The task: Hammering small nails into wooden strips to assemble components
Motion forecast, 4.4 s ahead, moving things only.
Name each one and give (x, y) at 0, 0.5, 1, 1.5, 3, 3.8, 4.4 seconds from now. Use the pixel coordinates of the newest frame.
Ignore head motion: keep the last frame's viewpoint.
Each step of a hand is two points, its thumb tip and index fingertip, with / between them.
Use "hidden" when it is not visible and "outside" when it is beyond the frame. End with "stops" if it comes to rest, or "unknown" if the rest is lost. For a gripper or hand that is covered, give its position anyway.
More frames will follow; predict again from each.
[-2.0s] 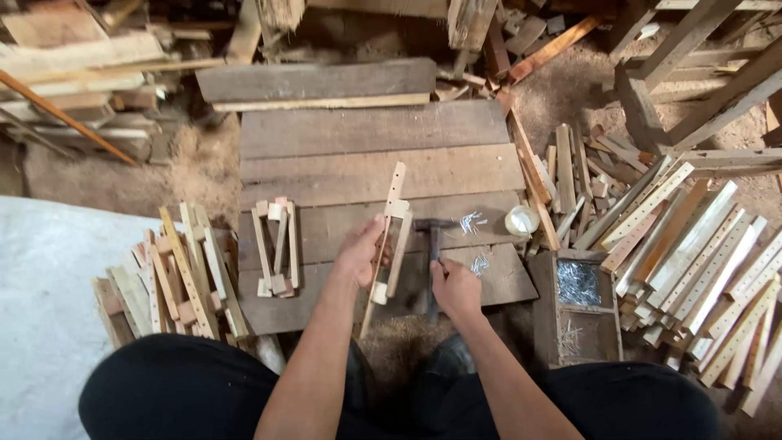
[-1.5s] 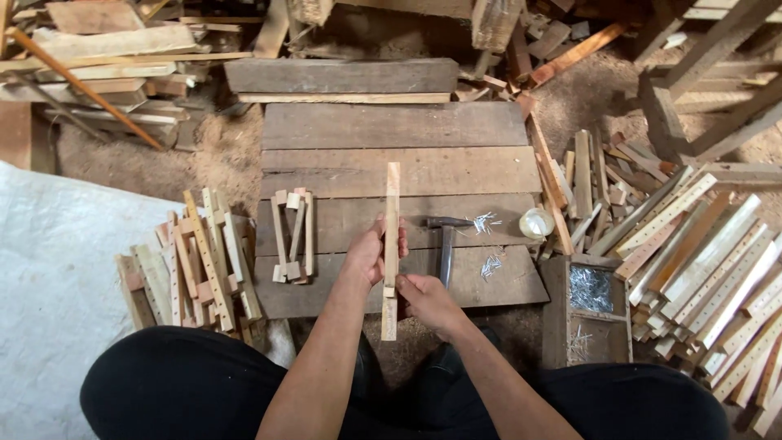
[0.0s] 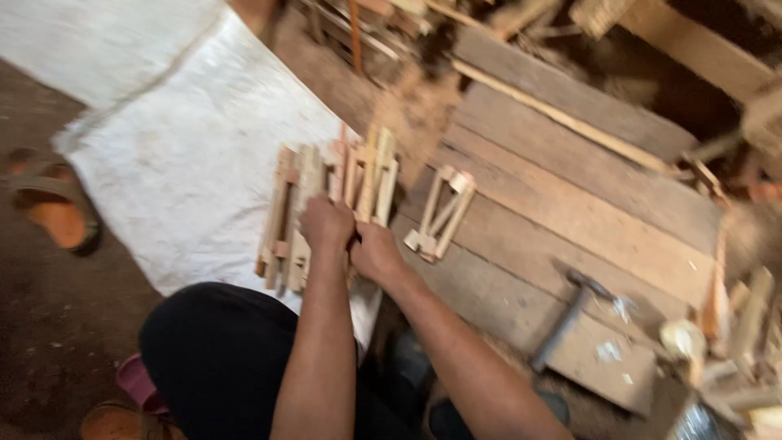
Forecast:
short wooden strip with end blocks: (429, 208) (434, 198) (545, 262) (580, 327) (519, 262) stops
left hand: (338, 205)/(333, 206) (431, 215)/(421, 221) (525, 276)/(530, 269) (582, 338)/(576, 324) (543, 258)/(541, 247) (541, 258)/(542, 249) (547, 262)/(548, 249)
right hand: (355, 239)/(352, 238) (492, 272)/(487, 270) (627, 364)/(621, 359) (622, 376)/(624, 379) (595, 357)/(598, 363) (615, 358)/(613, 354) (616, 321)/(617, 313)

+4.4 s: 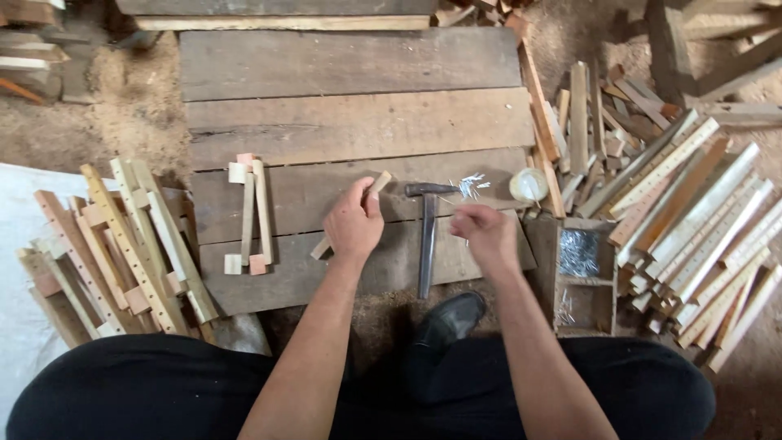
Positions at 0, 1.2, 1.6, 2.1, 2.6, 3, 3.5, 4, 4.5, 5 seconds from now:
dark metal hammer: (428, 227) (434, 221) (430, 187) (406, 195) (413, 190) (419, 188) (410, 191) (425, 212) stops
left hand: (375, 197)/(371, 182) (377, 181)/(378, 178) (385, 181)/(383, 178) (383, 185)/(381, 179) (382, 185)/(375, 178) (379, 194)/(374, 182) (381, 195)/(375, 186) (425, 201)/(424, 191) (430, 212)/(431, 207) (402, 193)/(395, 181)
right hand: (458, 216)/(457, 207) (424, 231)/(426, 233) (432, 218)/(430, 191) (417, 222)/(414, 199) (418, 222)/(421, 190) (413, 223)/(410, 212) (408, 216)/(407, 214) (464, 227)/(459, 223) (465, 214)/(463, 216) (473, 218)/(474, 214)

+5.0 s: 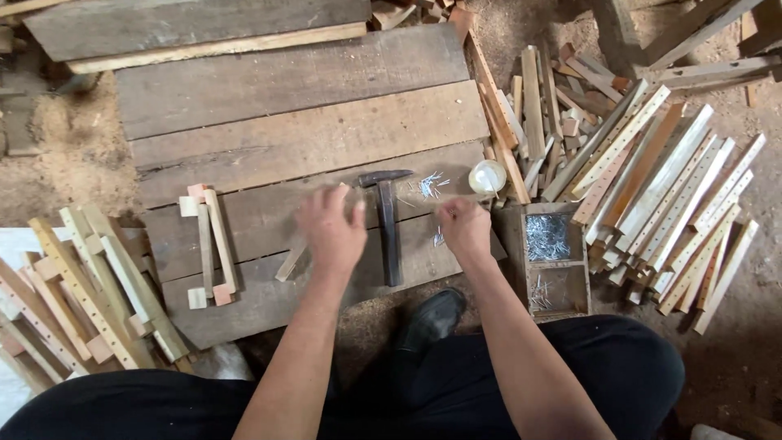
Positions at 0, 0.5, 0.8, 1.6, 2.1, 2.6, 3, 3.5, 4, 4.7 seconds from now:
dark metal hammer: (387, 215) (387, 215) (387, 215) (387, 215) (387, 215) (387, 215) (393, 207) (368, 208) (363, 211) (359, 208)
short wooden strip with end blocks: (310, 235) (325, 240) (325, 239) (315, 230) stops
left hand: (360, 201)/(352, 190) (396, 216)/(393, 206) (361, 217)/(347, 203) (339, 201)/(339, 189) (343, 203)/(336, 189) (337, 198)/(339, 194) (333, 198)/(335, 195) (340, 198)/(341, 198) (339, 199)/(338, 197) (344, 206)/(335, 198)
right hand: (440, 215)/(441, 211) (443, 191)/(443, 193) (444, 193)/(445, 195) (448, 189)/(442, 182) (405, 180)/(401, 179) (364, 197)/(365, 196) (386, 221)/(391, 235) (377, 232)/(381, 236) (366, 234)/(373, 244) (368, 232)/(371, 245)

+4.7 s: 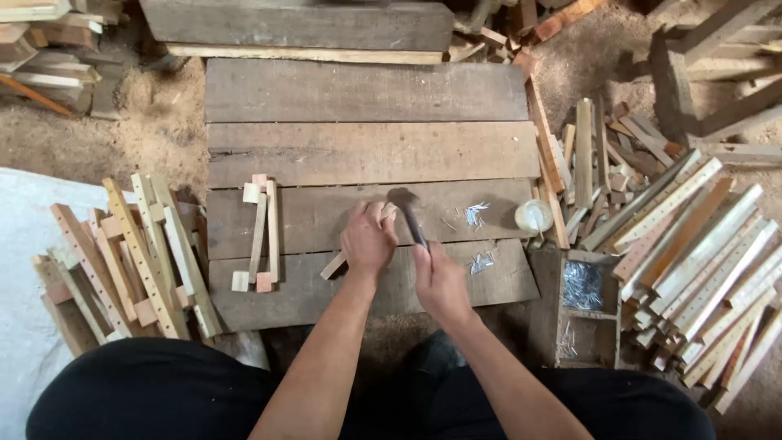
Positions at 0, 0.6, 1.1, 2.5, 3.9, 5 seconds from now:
dark metal hammer: (413, 224) (413, 221) (436, 239) (444, 243) (444, 243) (414, 223)
short wooden strip with end blocks: (359, 240) (359, 240) (364, 243) (400, 242) (355, 235) (353, 237)
left hand: (393, 219)/(385, 210) (385, 222)/(382, 209) (369, 210)/(364, 215) (434, 232)/(428, 218) (391, 215)/(389, 212) (385, 208)/(383, 204)
right hand: (418, 249)/(416, 261) (415, 241)/(417, 258) (438, 247)/(430, 271) (470, 234)/(469, 234) (394, 213)/(391, 213) (420, 249)/(420, 239)

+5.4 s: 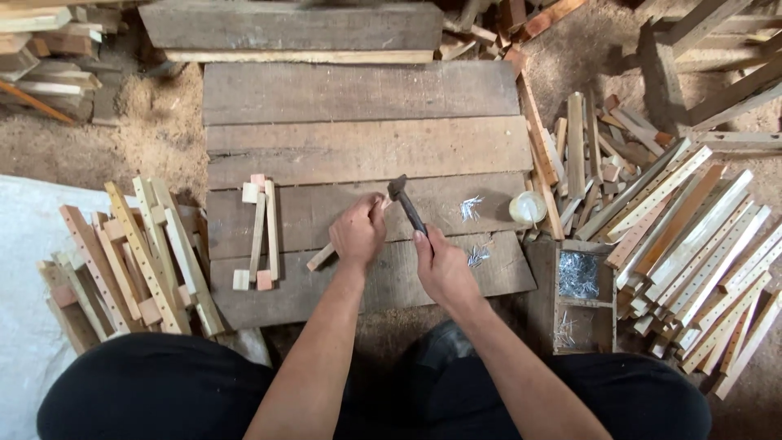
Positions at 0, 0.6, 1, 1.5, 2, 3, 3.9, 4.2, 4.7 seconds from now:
dark metal hammer: (413, 214) (407, 215) (406, 217) (406, 211) (430, 223) (427, 229) stops
short wooden strip with end blocks: (348, 232) (348, 234) (349, 232) (350, 231) (356, 239) (363, 241) stops
left hand: (381, 204)/(380, 201) (383, 206)/(378, 205) (383, 216)/(379, 203) (377, 216)/(377, 203) (381, 218)/(378, 207) (445, 247)/(445, 242) (432, 237)/(433, 234) (420, 231)/(422, 231) (386, 209)/(387, 205)
right hand: (417, 234)/(417, 232) (407, 239)/(409, 240) (400, 242)/(407, 253) (402, 234)/(412, 246) (432, 230)/(425, 242) (471, 250)/(471, 248) (485, 239)/(485, 237) (428, 231)/(425, 215) (402, 255)/(436, 255)

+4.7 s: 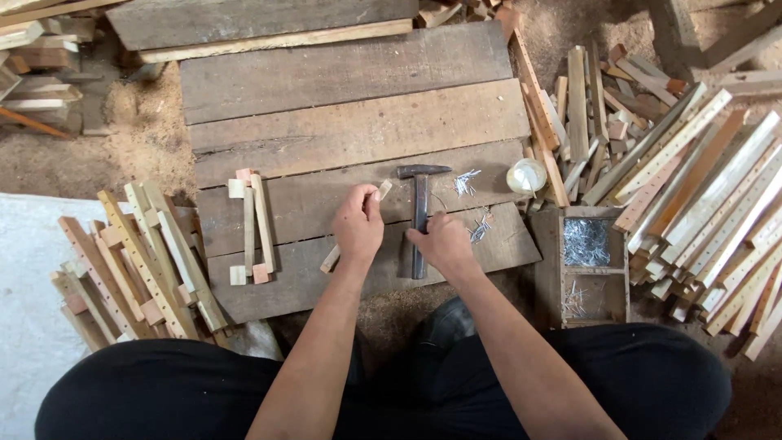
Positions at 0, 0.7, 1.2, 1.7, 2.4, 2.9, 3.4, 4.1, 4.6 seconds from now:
dark metal hammer: (420, 211) (420, 198) (406, 216) (407, 213) (405, 213) (421, 209) (425, 226) stops
short wooden strip with end blocks: (356, 226) (356, 228) (354, 231) (352, 230) (353, 231) (353, 218) (397, 236) (432, 241) (431, 247)
thin glue applicator stick: hidden hidden hidden hidden hidden hidden hidden (531, 188) (494, 203)
left hand: (375, 195)/(376, 190) (381, 197)/(380, 194) (383, 198)/(380, 194) (383, 198)/(380, 197) (385, 204)/(376, 196) (366, 198)/(362, 199) (408, 203)/(416, 203) (446, 215)/(443, 202) (445, 211)/(449, 198)
right hand: (399, 240)/(435, 236) (412, 227)/(419, 219) (411, 239)/(415, 245) (412, 238)/(412, 245) (411, 238)/(416, 249) (422, 234)/(430, 230) (479, 204)/(483, 212) (543, 193)/(533, 200) (515, 211)/(506, 215)

